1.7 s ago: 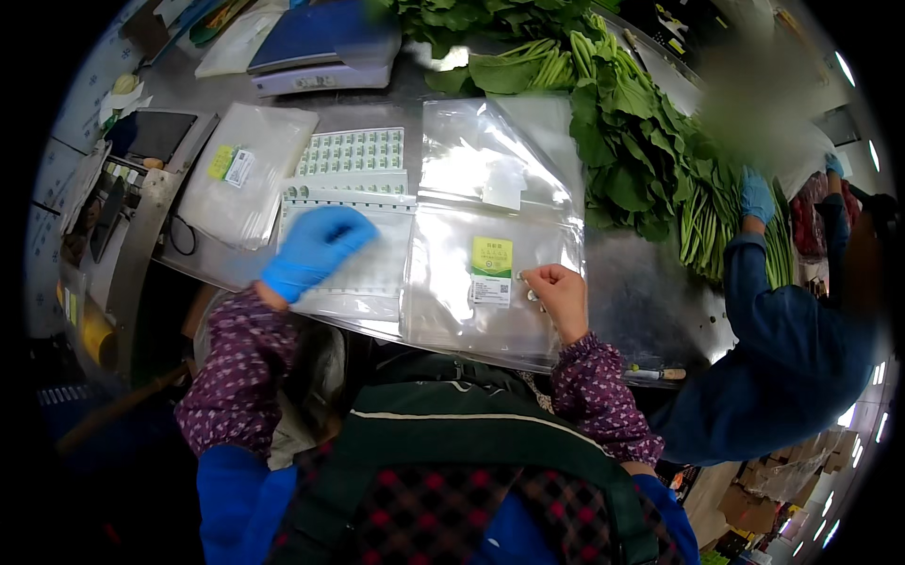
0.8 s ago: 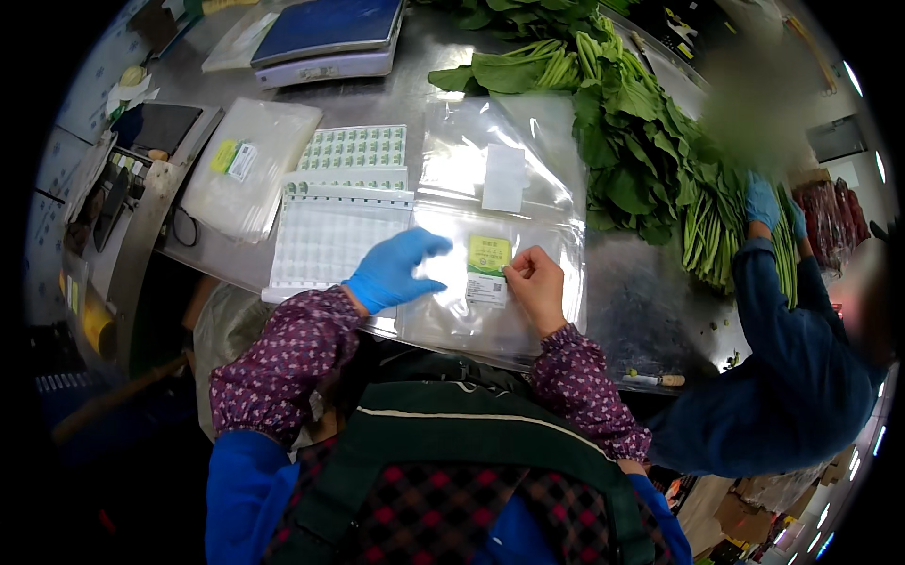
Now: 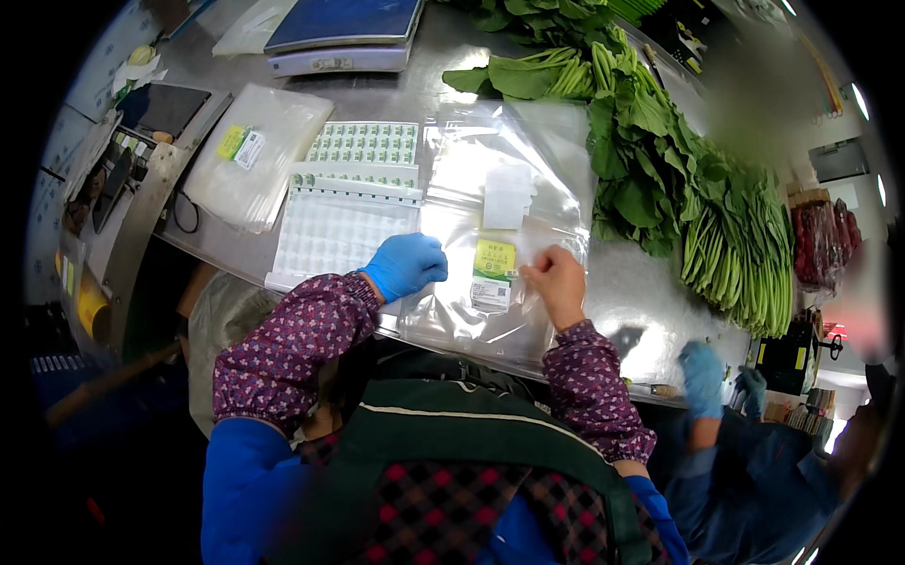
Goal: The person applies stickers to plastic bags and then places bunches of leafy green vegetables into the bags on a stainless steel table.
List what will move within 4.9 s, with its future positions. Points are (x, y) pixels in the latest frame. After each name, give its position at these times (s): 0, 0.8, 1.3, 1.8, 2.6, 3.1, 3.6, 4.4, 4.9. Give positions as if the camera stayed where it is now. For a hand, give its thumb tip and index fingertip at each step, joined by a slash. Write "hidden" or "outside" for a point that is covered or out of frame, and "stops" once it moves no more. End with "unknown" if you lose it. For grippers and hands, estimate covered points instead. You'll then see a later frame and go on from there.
white sticker backing sheet, nearly empty: (339, 237) (339, 237) (328, 240) (274, 237) (336, 238) (336, 238) (336, 238) (351, 242) (238, 199)
clear plastic bag with yellow-green label: hidden hidden (484, 287) (484, 287) (484, 287) (492, 277) (506, 161) hidden hidden
left hand: (443, 277)/(437, 272) (432, 223)/(431, 224) (287, 192)/(288, 156) (299, 185)/(294, 165) (345, 213)/(358, 197) (440, 271)/(435, 268) (434, 284)/(442, 265) (329, 191)/(335, 172) (164, 200)/(162, 178)
right hand: (531, 270)/(544, 268) (578, 247)/(586, 245) (509, 214)/(510, 195) (308, 173)/(302, 162) (520, 273)/(524, 279) (549, 269)/(562, 278) (510, 268)/(522, 265) (510, 258)/(509, 238) (469, 196)/(468, 188)

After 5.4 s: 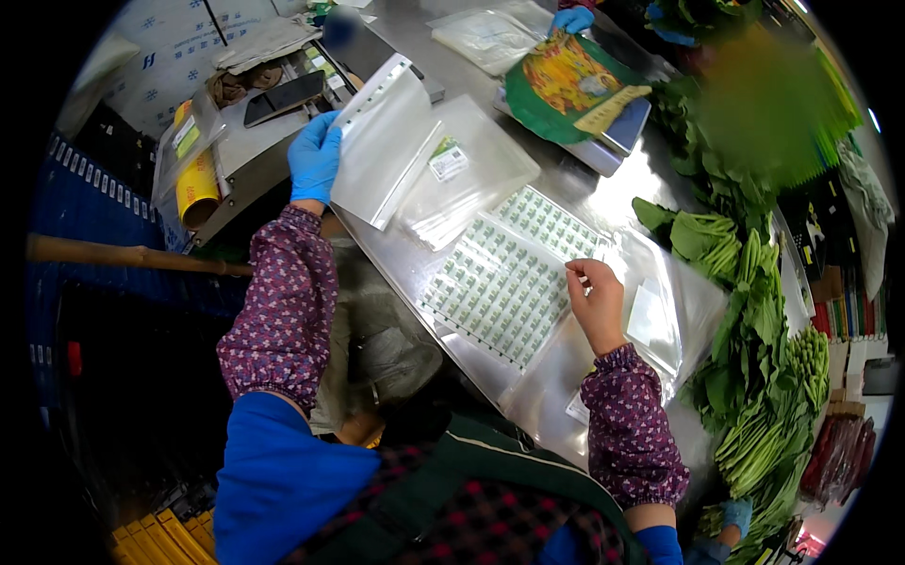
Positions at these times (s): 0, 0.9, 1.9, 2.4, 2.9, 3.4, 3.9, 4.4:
white sticker backing sheet, nearly empty: (379, 144) (410, 168) stops
full sheet of green stickers: (493, 290) (491, 290) (493, 284) (492, 289) (493, 293) (499, 291) (495, 326) (518, 317)
left hand: (337, 126)/(339, 115) (466, 217)/(476, 181) (458, 224)/(461, 219) (464, 236)/(472, 226) (469, 230)/(466, 230) (480, 235)/(469, 241) (475, 242)/(468, 245) (488, 233)/(497, 218)
right hand: (573, 275)/(574, 266) (549, 260)/(550, 260) (569, 284)/(574, 262) (559, 298)/(567, 281) (576, 294)/(585, 290) (562, 286)/(559, 271) (554, 317)/(550, 308) (627, 395)/(626, 396)

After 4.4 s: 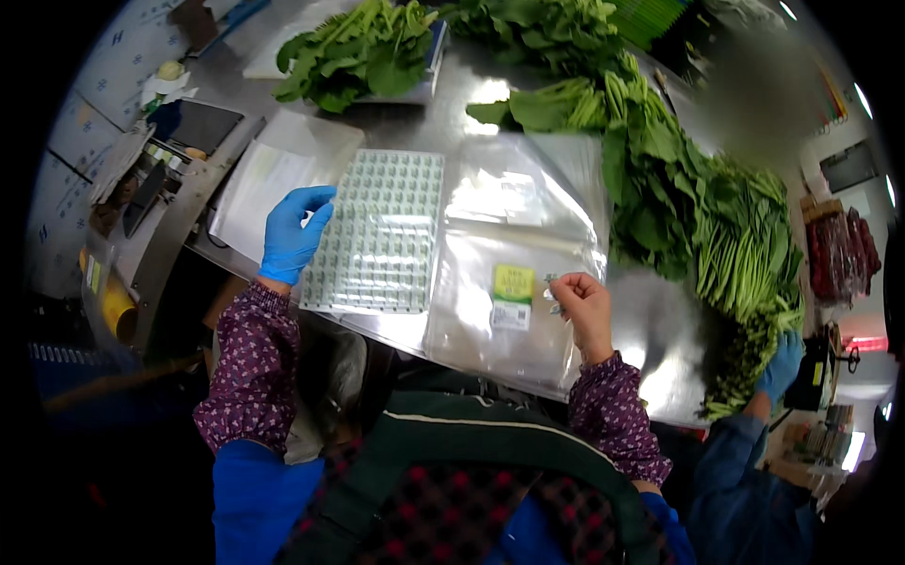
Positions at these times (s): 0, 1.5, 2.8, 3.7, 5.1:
left hand: (332, 209)/(333, 192) (450, 274)/(453, 259) (430, 239)/(434, 237) (328, 199)/(324, 166) (330, 210)/(317, 190)
right hand: (556, 283)/(557, 285) (534, 297)/(543, 295) (546, 293)/(555, 284) (539, 259)/(543, 233) (443, 266)/(449, 263)

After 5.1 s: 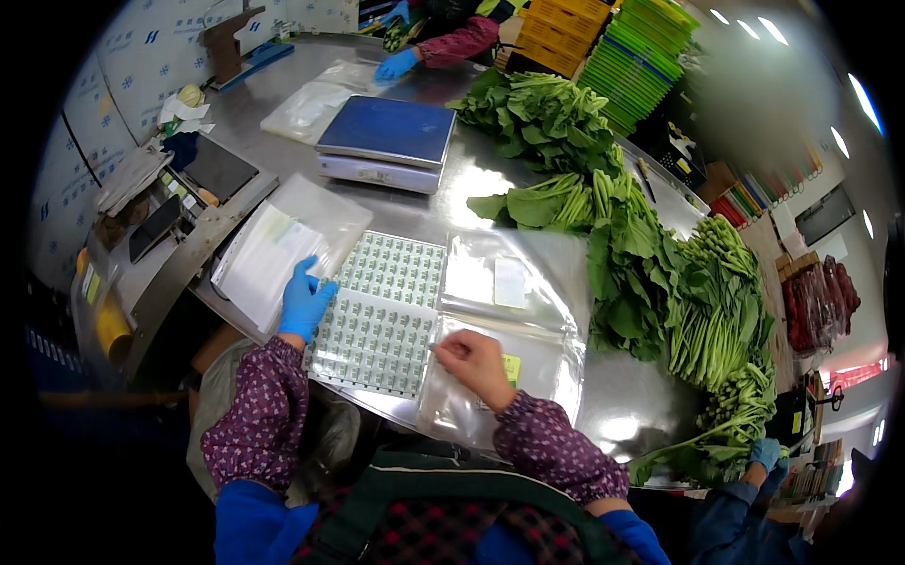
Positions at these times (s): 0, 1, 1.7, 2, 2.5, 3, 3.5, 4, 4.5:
clear plastic bag with yellow-green label: (502, 381) (502, 381) (495, 382) (521, 288) hidden hidden hidden hidden hidden
clear plastic bag with yellow-green label: hidden hidden hidden (492, 384) (494, 380) (514, 301) hidden hidden hidden
clear plastic bag with yellow-green label: hidden hidden hidden hidden hidden (496, 381) (517, 292) hidden hidden
left hand: (332, 285)/(321, 264) (434, 348)/(436, 342) (447, 376)/(445, 374) (422, 312)/(427, 298) (448, 344)/(449, 349) (450, 381)/(447, 378) (441, 355)/(443, 347) (443, 348)/(441, 350) (426, 399)/(417, 398)
right hand: (437, 350)/(442, 348) (520, 386)/(522, 389) (564, 374)/(570, 382) (538, 381)/(544, 380) (568, 370)/(576, 372) (517, 380)/(531, 374) (512, 384)/(519, 375) (559, 362)/(568, 363) (561, 260)/(578, 225)

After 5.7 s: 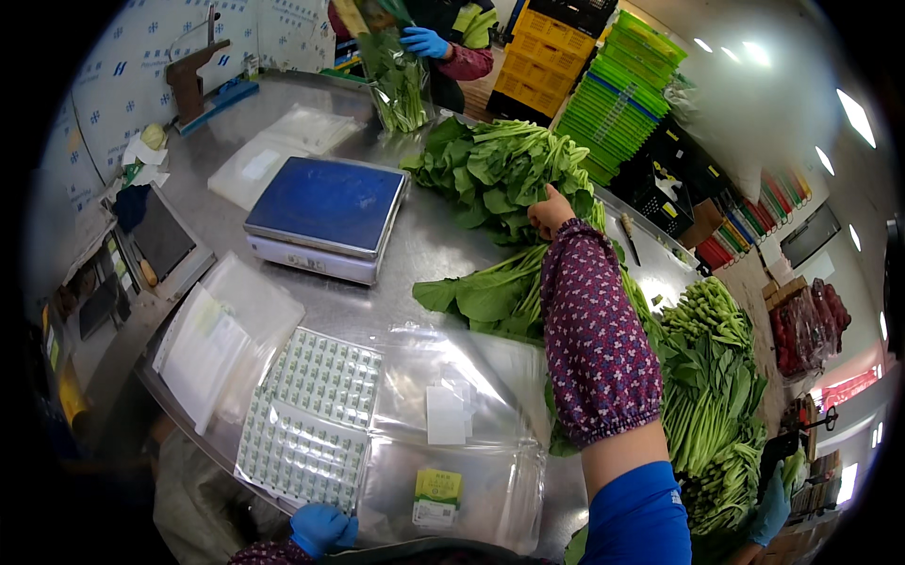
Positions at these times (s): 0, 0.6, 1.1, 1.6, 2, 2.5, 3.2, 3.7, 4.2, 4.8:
full sheet of green stickers: (303, 455) (303, 455) (303, 455) (303, 455) (303, 455) (303, 455) (303, 455) (303, 455) (303, 455) (274, 481)
clear plastic bag with yellow-green label: (437, 499) (437, 499) (437, 499) (437, 499) (437, 499) (437, 499) (442, 489) (452, 402) hidden hidden
left hand: (352, 521)/(339, 528) (351, 520)/(338, 528) (353, 520)/(340, 527) (353, 517)/(340, 525) (357, 515)/(345, 520) (360, 515)/(348, 519) (360, 511)/(348, 515) (271, 419)/(271, 420) (267, 398)/(273, 354) (266, 415)/(264, 379)
right hand: (532, 213)/(550, 185) (531, 215)/(548, 185) (534, 215)/(548, 186) (537, 221)/(550, 195) (550, 230)/(555, 199) (502, 332)/(486, 290) (492, 495)/(481, 466) (513, 497)/(506, 478) (370, 442)/(362, 428) (270, 413)/(267, 404)

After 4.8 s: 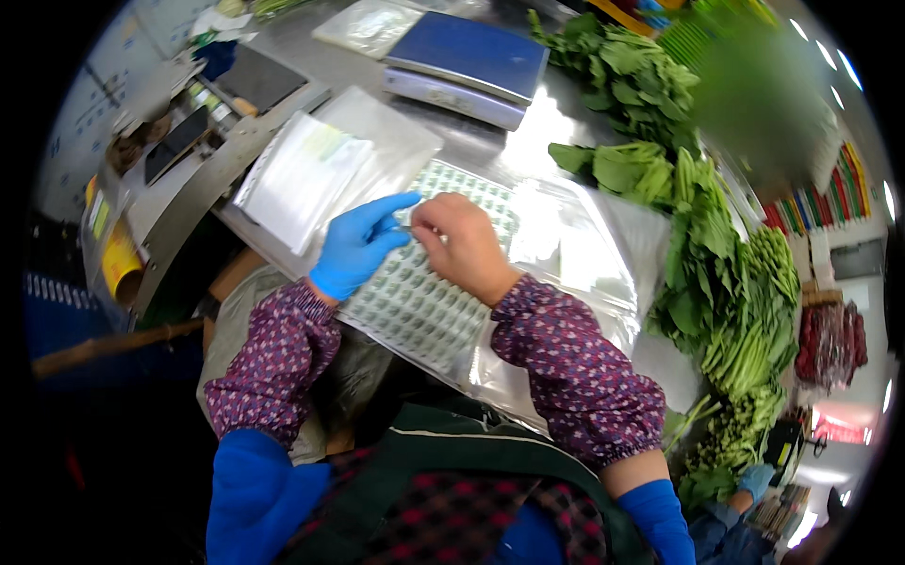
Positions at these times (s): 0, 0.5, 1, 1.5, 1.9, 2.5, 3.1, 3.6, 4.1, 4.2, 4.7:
full sheet of green stickers: (419, 304) (486, 325) (486, 325) (486, 325) (486, 325) (486, 325) (486, 325) (447, 303) (449, 320) (448, 323) (437, 325)
clear plastic bag with yellow-green label: (516, 374) (516, 374) (516, 374) (550, 350) (587, 269) hidden hidden hidden hidden hidden hidden
clear plastic bag with yellow-green label: hidden hidden hidden hidden (544, 349) (542, 348) (585, 248) stops
left hand: (403, 237)/(412, 196) (395, 253)/(400, 234) (493, 356)/(494, 341) (501, 319)/(496, 320) (507, 335)/(507, 331) (502, 355)/(505, 345) (494, 196)/(505, 200) (384, 244)/(392, 222) (383, 248)/(382, 239) (389, 255)/(390, 240) (385, 244)/(381, 245)
right hand: (418, 230)/(419, 219) (586, 335)/(586, 338) (561, 345)/(561, 349) (618, 350)/(623, 353) (581, 348)/(588, 346) (560, 342)/(569, 342) (636, 327)/(636, 327) (541, 288)/(546, 271) (498, 286)/(502, 253) (498, 287)/(499, 259) (497, 289)/(504, 279)

